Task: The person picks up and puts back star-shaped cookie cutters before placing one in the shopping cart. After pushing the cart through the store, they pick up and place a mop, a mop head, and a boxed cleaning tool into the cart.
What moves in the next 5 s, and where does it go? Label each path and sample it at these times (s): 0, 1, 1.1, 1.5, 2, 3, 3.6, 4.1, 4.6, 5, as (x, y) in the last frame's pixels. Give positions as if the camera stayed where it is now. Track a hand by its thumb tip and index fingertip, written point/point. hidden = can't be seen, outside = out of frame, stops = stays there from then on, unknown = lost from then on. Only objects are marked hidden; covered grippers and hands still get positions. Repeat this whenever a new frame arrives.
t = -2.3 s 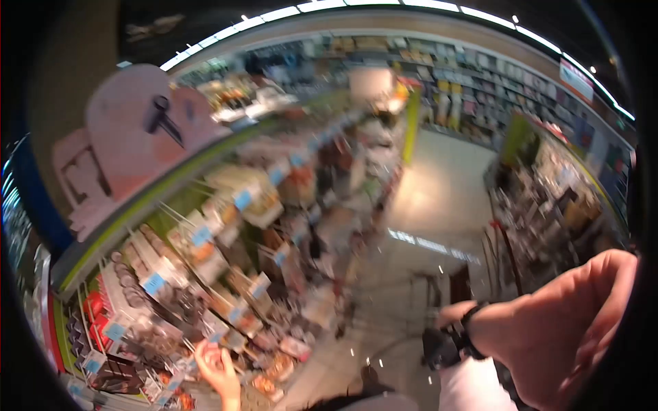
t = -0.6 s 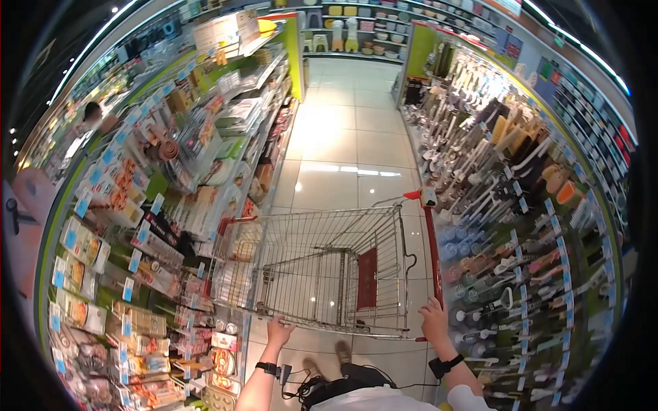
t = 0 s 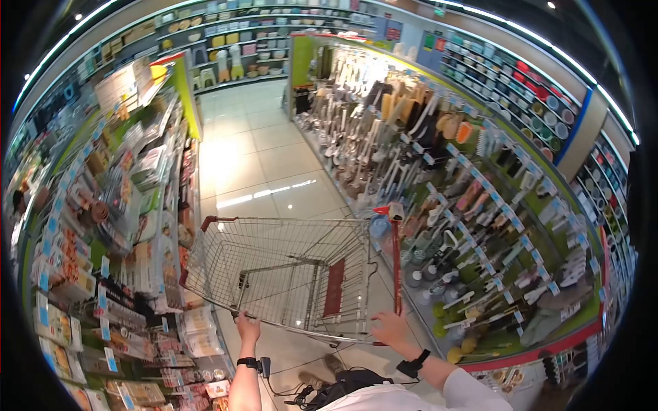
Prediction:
wire shopping cart with red handle: (298, 275) (290, 219) (292, 212) (290, 184) (275, 145) (256, 99) (247, 84) (239, 78) (232, 73) (225, 70)
left hand: (263, 321)/(252, 314) (267, 283)/(258, 282) (268, 275)/(259, 276) (271, 239)/(265, 240) (270, 179)/(264, 181) (256, 114)/(253, 117) (244, 95)/(241, 97) (238, 85)/(235, 88) (232, 79)/(229, 82) (228, 74)/(225, 76)
right hand: (373, 327)/(374, 321) (343, 251)/(340, 242) (341, 244)/(337, 235) (344, 203)/(343, 201) (330, 155)/(327, 144) (295, 100)/(293, 96) (276, 85)/(275, 81) (266, 76)/(264, 74) (256, 69)/(254, 68) (247, 66)/(245, 65)

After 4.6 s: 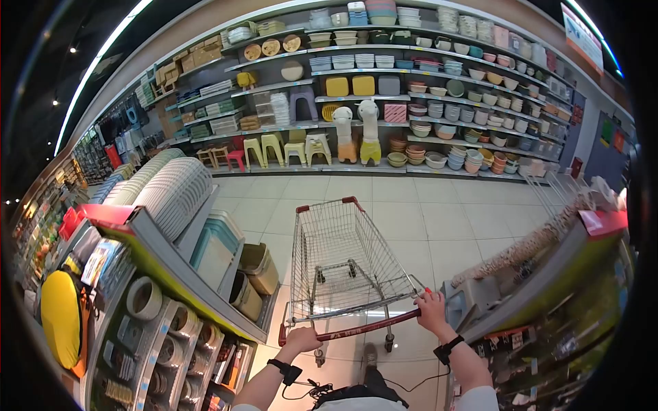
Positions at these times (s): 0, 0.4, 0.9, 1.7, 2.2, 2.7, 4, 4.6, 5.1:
wire shopping cart with red handle: (339, 270) (330, 209) (301, 174) (256, 154) (228, 153) (202, 153) (154, 159) (140, 165) (131, 166)
left hand: (323, 344)/(314, 341) (326, 272)/(317, 274) (311, 212)/(307, 217) (274, 174)/(272, 179) (247, 167)/(246, 171) (217, 165)/(216, 168) (160, 169)/(160, 172) (145, 171)/(144, 173) (135, 171)/(134, 173)
right hand: (421, 313)/(418, 304) (397, 235)/(393, 227) (357, 183)/(352, 174) (298, 150)/(293, 147) (266, 144)/(261, 143) (234, 145)/(231, 144) (173, 153)/(170, 151) (141, 124)/(140, 124) (132, 129)/(130, 128)

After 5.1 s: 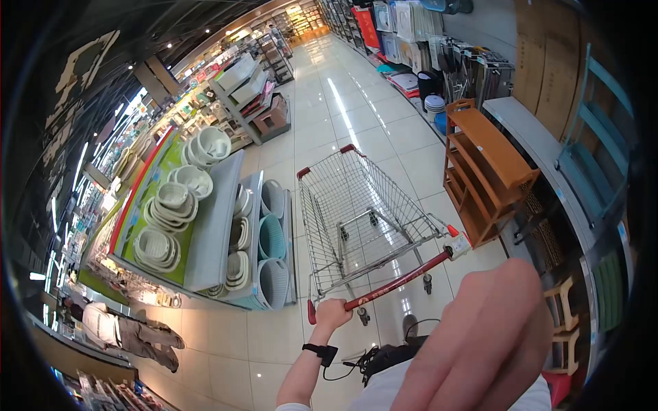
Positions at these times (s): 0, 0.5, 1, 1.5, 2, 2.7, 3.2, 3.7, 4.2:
wire shopping cart with red handle: (360, 224) (348, 156) (340, 117) (336, 98) (327, 83) (321, 72) (314, 65) (312, 61) (311, 56)
left hand: (350, 309)/(345, 308) (339, 219)/(335, 220) (331, 158)/(327, 161) (325, 131)/(323, 134) (321, 108)/(320, 110) (317, 90)/(315, 92) (315, 80)/(314, 81) (312, 72)/(312, 73) (311, 64)/(311, 65)
right hand: outside (342, 69)/(340, 62) (334, 38)/(334, 38) (334, 23)/(332, 25) (318, 21)/(318, 22) (317, 19)/(317, 20) (342, 69)/(339, 66) (339, 63)/(339, 63) (334, 59)/(335, 57)

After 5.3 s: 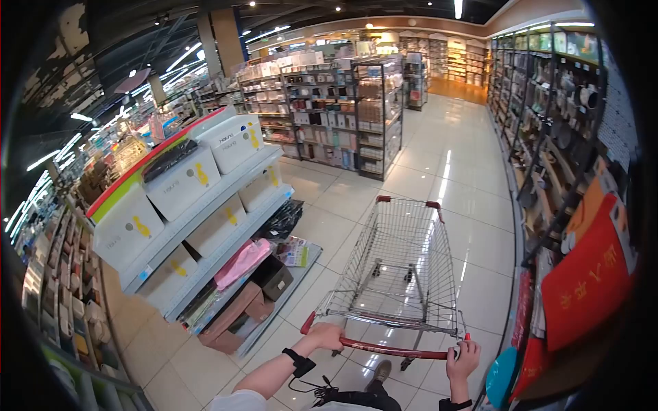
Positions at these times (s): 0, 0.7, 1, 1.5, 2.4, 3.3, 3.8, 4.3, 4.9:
wire shopping cart with red handle: (396, 272) (397, 190) (382, 169) (359, 146) (301, 124) (256, 117) (236, 116) (223, 115) (208, 115)
left hand: (340, 349)/(340, 343) (389, 258)/(385, 256) (393, 223)/(386, 224) (376, 184)/(370, 187) (321, 142)/(318, 145) (267, 131)/(265, 133) (245, 127)/(243, 129) (227, 126)/(226, 128) (210, 125)/(208, 127)
right hand: (452, 351)/(460, 346) (462, 229)/(467, 223) (446, 192)/(449, 186) (410, 154)/(412, 149) (341, 121)/(341, 118) (284, 112)/(284, 110) (261, 112)/(263, 110) (242, 111)/(243, 111) (223, 112)/(224, 112)

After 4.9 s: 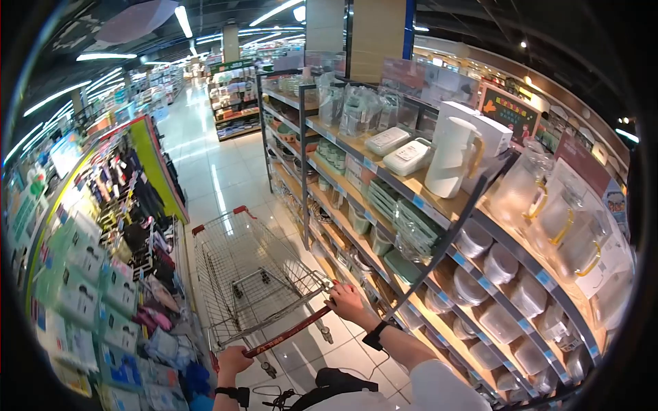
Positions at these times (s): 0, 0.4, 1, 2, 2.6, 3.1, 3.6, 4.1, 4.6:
wire shopping cart with red handle: (252, 279) (236, 213) (219, 163) (211, 125) (205, 116) (201, 110) (195, 105) (192, 103) (187, 101)
left hand: (253, 361)/(246, 356) (218, 280)/(215, 277) (206, 207)/(205, 207) (199, 149)/(197, 150) (195, 132)/(194, 134) (192, 124)/(191, 126) (188, 117)/(186, 119) (184, 116)/(183, 117) (182, 110)/(182, 112)
right hand: (327, 303)/(332, 295) (281, 231)/(284, 225) (254, 174)/(257, 171) (230, 130)/(232, 128) (224, 121)/(223, 118) (217, 112)/(216, 110) (209, 107)/(209, 105) (204, 104)/(203, 102) (200, 101)/(199, 99)

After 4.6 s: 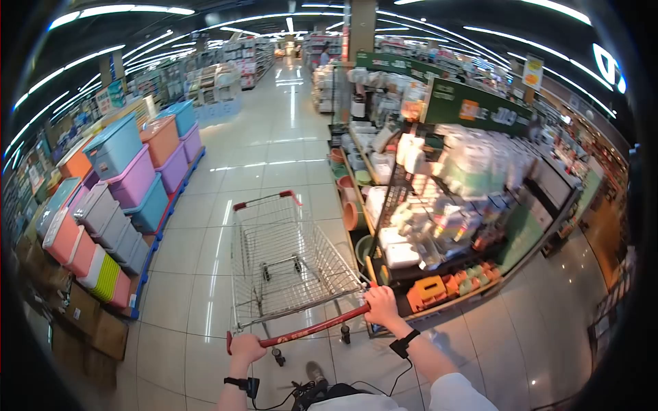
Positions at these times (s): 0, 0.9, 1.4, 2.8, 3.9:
wire shopping cart with red handle: (283, 265) (269, 148) (267, 121) (274, 89) (273, 79)
left hand: (261, 349)/(259, 347) (247, 192)/(245, 194) (250, 151)/(249, 154) (264, 103)/(263, 105) (264, 88)/(264, 90)
right hand: (368, 309)/(366, 298) (312, 171)/(310, 164) (300, 136)/(299, 132) (294, 96)/(293, 94) (287, 83)/(287, 82)

